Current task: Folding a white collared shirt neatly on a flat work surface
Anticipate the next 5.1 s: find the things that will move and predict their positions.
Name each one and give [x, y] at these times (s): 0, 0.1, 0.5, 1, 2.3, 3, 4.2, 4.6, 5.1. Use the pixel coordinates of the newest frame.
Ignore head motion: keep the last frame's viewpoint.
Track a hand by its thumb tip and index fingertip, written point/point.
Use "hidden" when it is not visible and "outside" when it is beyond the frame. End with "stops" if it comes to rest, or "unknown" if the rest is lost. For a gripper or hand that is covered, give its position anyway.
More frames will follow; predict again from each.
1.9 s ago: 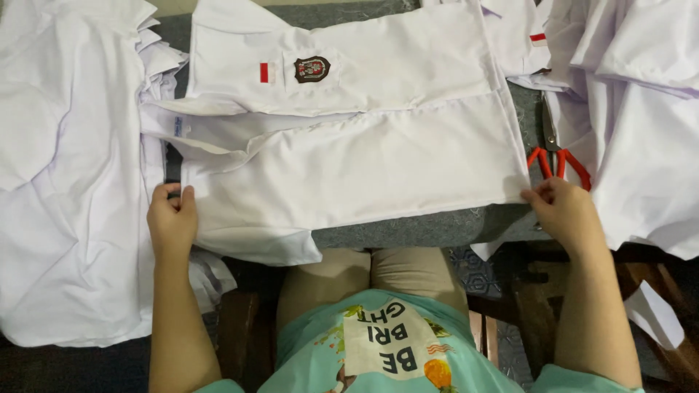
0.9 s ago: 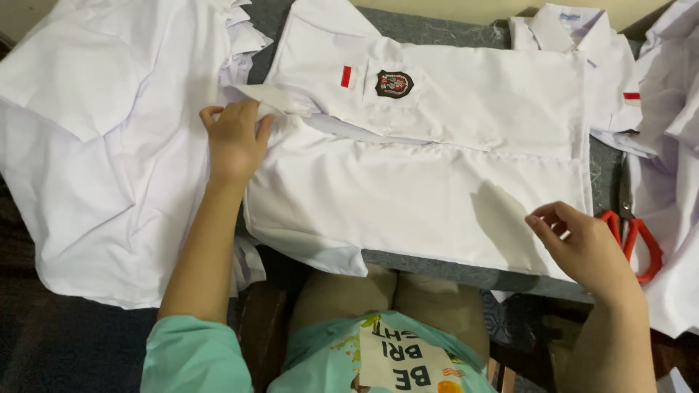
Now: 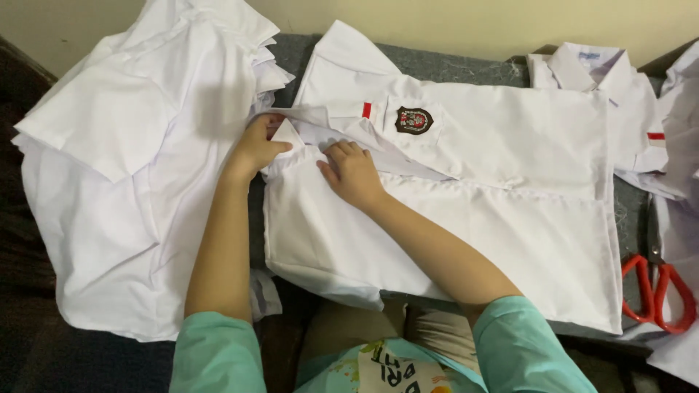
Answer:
left hand: [295, 146]/[283, 120] [297, 146]/[291, 118] [313, 121]/[283, 67] [316, 112]/[310, 99] [329, 155]/[324, 146] [316, 137]/[313, 126] [282, 149]/[314, 122] [327, 123]/[326, 116] [330, 141]/[330, 138]
right hand: [322, 166]/[326, 156] [320, 167]/[326, 161] [321, 163]/[332, 156] [317, 169]/[320, 162] [329, 152]/[332, 149] [328, 148]/[338, 136] [333, 151]/[338, 151] [328, 154]/[334, 154] [327, 154]/[334, 154]

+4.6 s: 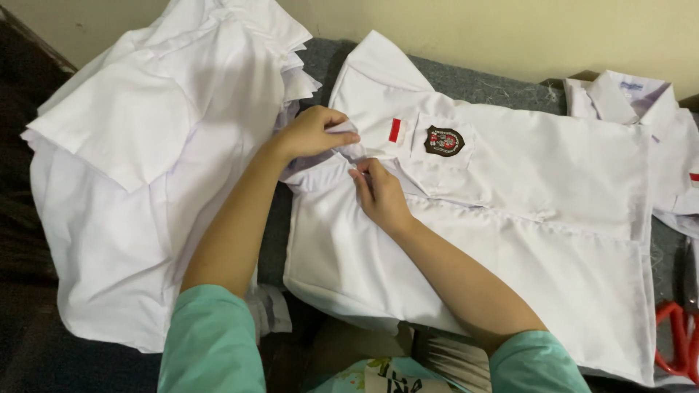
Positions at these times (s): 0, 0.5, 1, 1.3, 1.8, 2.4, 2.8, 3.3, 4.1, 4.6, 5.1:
left hand: [351, 139]/[351, 131] [355, 159]/[354, 155] [350, 160]/[351, 157] [347, 165]/[349, 159] [348, 169]/[347, 163] [355, 164]/[355, 158] [352, 164]/[353, 161] [351, 161]/[352, 158] [347, 193]/[335, 169] [327, 151]/[308, 164] [312, 168]/[290, 174]

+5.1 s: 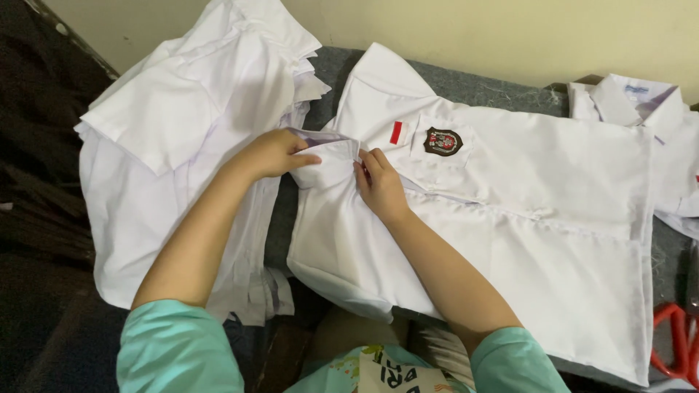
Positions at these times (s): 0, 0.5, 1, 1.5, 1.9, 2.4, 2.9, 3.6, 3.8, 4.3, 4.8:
left hand: [318, 160]/[298, 166] [330, 171]/[315, 167] [328, 148]/[321, 149] [330, 147]/[320, 141] [327, 156]/[318, 143] [317, 141]/[307, 100] [381, 174]/[387, 167] [385, 167]/[388, 169] [385, 169]/[386, 171] [384, 168]/[387, 169] [386, 175]/[389, 173]
right hand: [356, 165]/[357, 155] [356, 171]/[347, 154] [354, 170]/[340, 152] [343, 180]/[329, 164] [342, 180]/[344, 167] [381, 185]/[386, 176] [386, 191]/[387, 182] [388, 192]/[385, 185] [384, 189]/[383, 183] [390, 186]/[392, 187] [391, 184]/[391, 184]

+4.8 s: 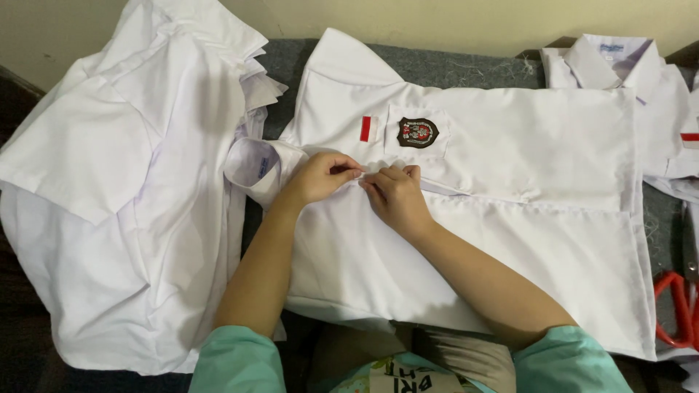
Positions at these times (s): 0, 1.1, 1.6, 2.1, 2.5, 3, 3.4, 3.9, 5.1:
left hand: [361, 175]/[364, 172] [358, 187]/[361, 178] [358, 185]/[358, 177] [359, 187]/[357, 179] [364, 192]/[365, 170] [409, 189]/[414, 179] [414, 175]/[416, 172] [412, 175]/[421, 170] [413, 188]/[417, 179]
right hand: [367, 186]/[367, 185] [366, 181]/[369, 181] [366, 181]/[372, 184] [368, 180]/[373, 184] [389, 190]/[396, 173] [420, 198]/[421, 191] [419, 196]/[418, 191] [419, 200]/[416, 183] [423, 200]/[421, 187]

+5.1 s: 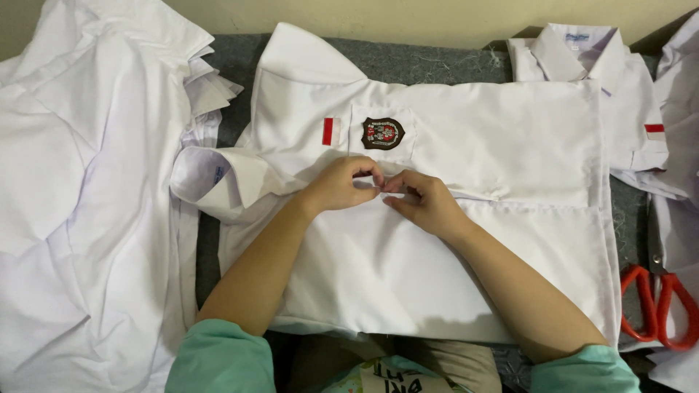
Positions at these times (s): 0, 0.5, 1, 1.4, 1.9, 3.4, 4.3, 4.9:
left hand: [379, 193]/[382, 184] [380, 201]/[377, 191] [377, 201]/[377, 193] [380, 184]/[382, 175] [381, 185]/[383, 178] [379, 194]/[373, 186] [432, 185]/[434, 178] [435, 185]/[440, 179]
right hand: [389, 205]/[387, 193] [389, 202]/[387, 192] [390, 199]/[388, 196] [389, 194]/[387, 192] [387, 193]/[387, 190] [391, 187]/[392, 191] [442, 205]/[440, 194] [439, 206]/[443, 195]

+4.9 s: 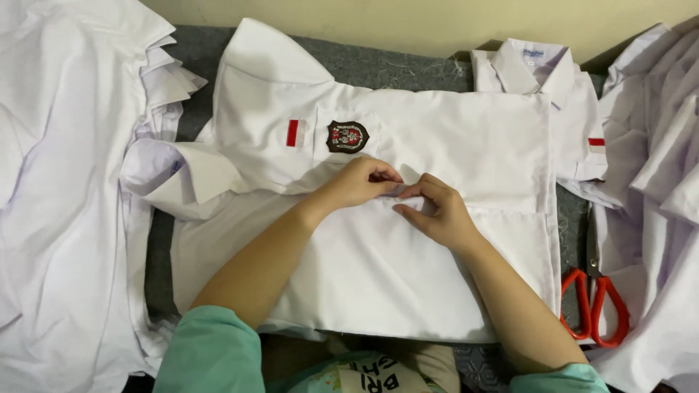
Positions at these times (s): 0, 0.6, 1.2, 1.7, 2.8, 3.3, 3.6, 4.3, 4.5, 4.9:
left hand: [396, 188]/[401, 183] [396, 188]/[399, 184] [396, 190]/[398, 186] [396, 198]/[399, 193] [392, 204]/[390, 196] [390, 194]/[389, 198] [392, 207]/[390, 211] [439, 209]/[445, 196] [446, 215]/[449, 196] [454, 194]/[450, 188]
right hand: [397, 209]/[401, 198] [401, 210]/[404, 200] [401, 200]/[405, 200] [404, 200]/[404, 196] [406, 198]/[419, 183] [466, 227]/[470, 220] [469, 239]/[472, 227] [460, 221]/[455, 212] stops

